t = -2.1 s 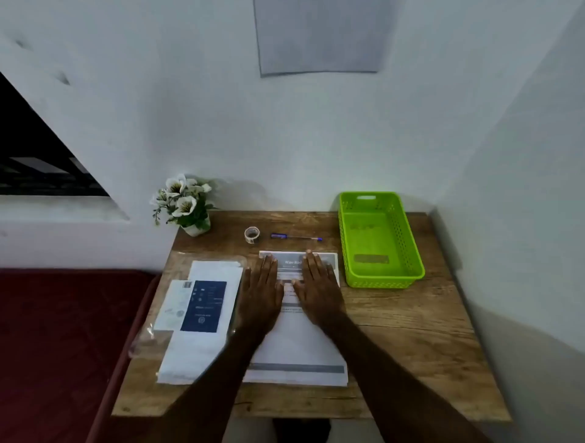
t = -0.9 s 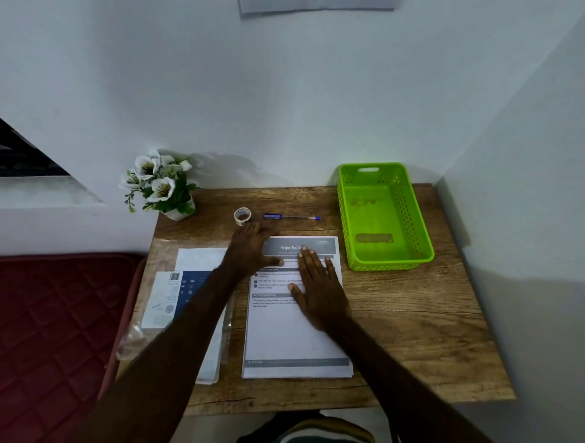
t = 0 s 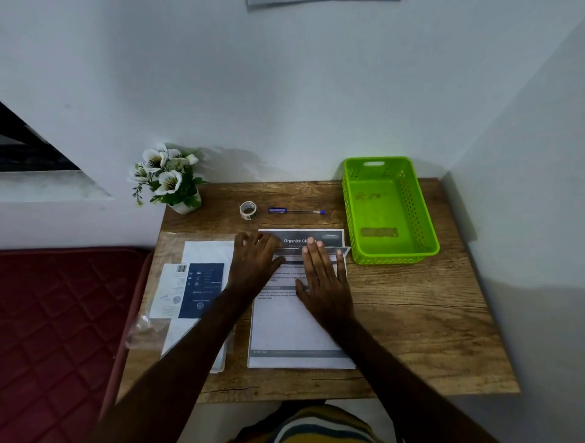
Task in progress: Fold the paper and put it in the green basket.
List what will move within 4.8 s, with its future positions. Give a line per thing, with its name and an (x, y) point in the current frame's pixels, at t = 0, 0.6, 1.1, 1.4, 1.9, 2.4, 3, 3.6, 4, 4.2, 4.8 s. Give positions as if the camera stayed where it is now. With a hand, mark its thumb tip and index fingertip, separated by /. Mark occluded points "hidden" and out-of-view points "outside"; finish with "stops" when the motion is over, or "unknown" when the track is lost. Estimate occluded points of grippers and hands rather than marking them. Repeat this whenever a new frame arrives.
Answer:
printed paper sheet: (297, 303) (296, 308) (297, 308) (299, 307) (299, 307) (299, 307) (295, 291) (295, 300) (292, 304) (302, 301) (297, 301)
left hand: (281, 260)/(275, 244) (288, 286)/(289, 261) (284, 283)/(284, 259) (290, 282)/(281, 253) (292, 282)/(285, 254) (292, 280)/(282, 256) (285, 283)/(286, 263) (285, 296)/(282, 270) (285, 296)/(279, 270) (285, 295)/(278, 267) (290, 298)/(279, 264)
right hand: (303, 275)/(310, 247) (308, 287)/(314, 269) (309, 282)/(318, 260) (314, 282)/(319, 259) (303, 287)/(300, 255) (305, 283)/(301, 251) (306, 280)/(306, 268) (306, 301)/(303, 279) (294, 295)/(298, 270) (321, 294)/(332, 266) (305, 300)/(309, 265)

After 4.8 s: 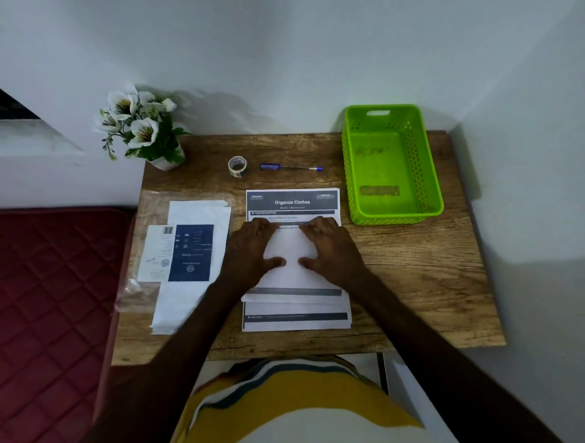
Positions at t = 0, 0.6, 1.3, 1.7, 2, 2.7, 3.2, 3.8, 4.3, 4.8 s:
printed paper sheet: (292, 263) (291, 267) (293, 274) (294, 272) (291, 276) (297, 274) (281, 280) stops
left hand: (284, 259)/(273, 225) (286, 260)/(276, 230) (281, 266)/(272, 244) (284, 283)/(282, 258) (283, 285)/(282, 261) (281, 284)/(271, 253) (273, 268)/(269, 244) (174, 251)/(174, 230) stops
right hand: (300, 262)/(305, 226) (297, 259)/(303, 227) (303, 260)/(308, 241) (304, 276)/(306, 260) (301, 281)/(305, 263) (317, 283)/(331, 249) (313, 278)/(317, 253) (221, 319)/(217, 313) (207, 324)/(215, 322) (205, 325)/(206, 323)

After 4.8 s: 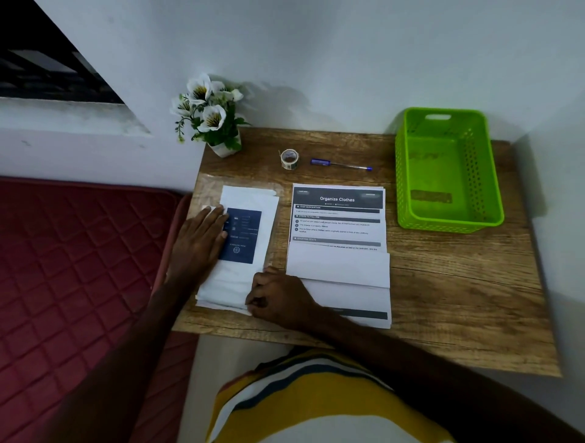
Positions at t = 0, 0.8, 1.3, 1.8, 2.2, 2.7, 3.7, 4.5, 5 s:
printed paper sheet: (338, 265) (338, 265) (338, 265) (338, 265) (338, 265) (338, 265) (338, 265) (351, 260) (354, 257)
white envelope: (239, 248) (236, 242) (230, 258) (249, 214) (225, 223) (257, 219) (266, 223) stops
left hand: (220, 232)/(222, 214) (223, 220)/(228, 203) (224, 221)/(231, 202) (209, 217)/(208, 209) (203, 175)/(233, 199) (225, 203)/(225, 202) (300, 271)/(291, 239) stops
right hand: (246, 304)/(247, 303) (252, 279)/(251, 276) (258, 277)/(256, 272) (292, 186)/(291, 182) (263, 232)/(253, 226) (323, 234)/(321, 230) (372, 241)/(372, 225) (371, 280)/(384, 254) (373, 267)/(371, 254)

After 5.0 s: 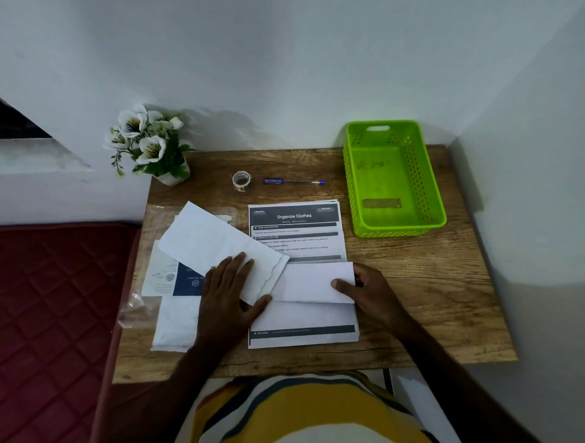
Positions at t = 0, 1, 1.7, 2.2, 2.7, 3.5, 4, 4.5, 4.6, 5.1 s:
printed paper sheet: (304, 282) (306, 295) (314, 294) (318, 289) (315, 289) (281, 279) (267, 272) (266, 269) (264, 270) hidden
white envelope: (223, 249) (221, 250) (218, 251) (217, 251) (216, 251) (211, 256) (211, 256) (214, 258) stops
left hand: (266, 294)/(248, 260) (261, 289)/(250, 263) (261, 280)/(253, 284) (263, 283)/(256, 285) (260, 283)/(251, 289) (260, 278)/(257, 281) (260, 277)/(258, 281) (265, 277)/(261, 280) stops
right hand: (334, 281)/(332, 268) (364, 273)/(358, 270) (361, 270)/(356, 268) (360, 266)/(356, 265) (359, 267)/(354, 266) (327, 263)/(330, 281) (321, 271)/(321, 281) (284, 263)/(282, 268) (279, 261)/(277, 265) (270, 267)/(270, 265)

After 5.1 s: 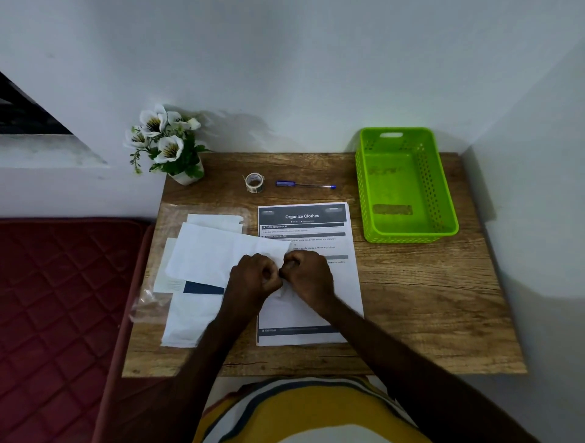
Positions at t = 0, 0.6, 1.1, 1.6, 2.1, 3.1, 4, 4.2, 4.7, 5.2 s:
white envelope: (227, 259) (230, 258) (230, 258) (229, 256) (229, 256) (228, 258) (230, 257) (226, 260) (234, 255) (238, 245)
left hand: (277, 278)/(273, 280) (274, 268)/(270, 268) (277, 272)/(275, 264) (280, 277)/(274, 271) (285, 285)/(283, 279) (279, 291)/(281, 280) (295, 249)/(286, 236) (294, 249)/(283, 239) (296, 241)/(295, 242) (291, 210)/(288, 213)
right hand: (280, 268)/(281, 266) (283, 270)/(295, 273) (296, 271)/(296, 278) (286, 273)/(295, 274) (292, 246)/(303, 264) (293, 245)/(303, 268) (281, 276)/(296, 289) (282, 276)/(296, 287) (294, 245)/(293, 258) (293, 259)/(287, 260)

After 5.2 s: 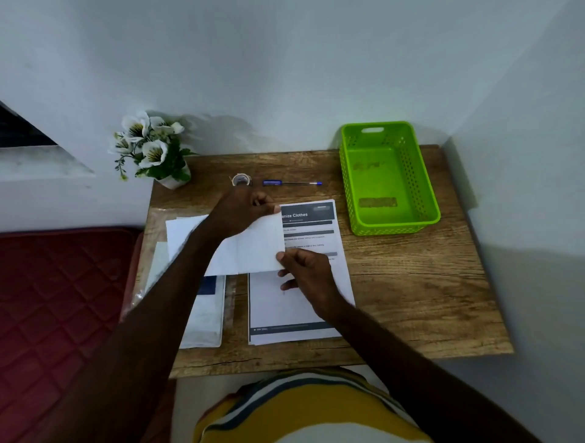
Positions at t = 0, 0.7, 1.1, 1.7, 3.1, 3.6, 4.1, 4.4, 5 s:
white envelope: (227, 245) (280, 262) (296, 271) stops
small tape roll: (240, 181) (240, 181) (240, 181) (242, 181) (282, 219) (274, 221) (241, 184) stops
piece of clear tape: hidden hidden hidden hidden hidden (292, 210) (301, 221) (302, 224) hidden
left hand: (277, 207)/(275, 210) (261, 203)/(259, 213) (262, 217)/(258, 221) (250, 191)/(239, 184) (285, 226)/(280, 217) (278, 227)/(271, 216) (239, 188)/(237, 185) (271, 201)/(260, 190) (304, 228)/(300, 225)
right hand: (281, 255)/(276, 256) (312, 201)/(308, 207) (311, 212)/(309, 215) (309, 217)/(309, 213) (292, 213)/(290, 210) (299, 205)/(297, 208) (306, 221)/(305, 222) stops

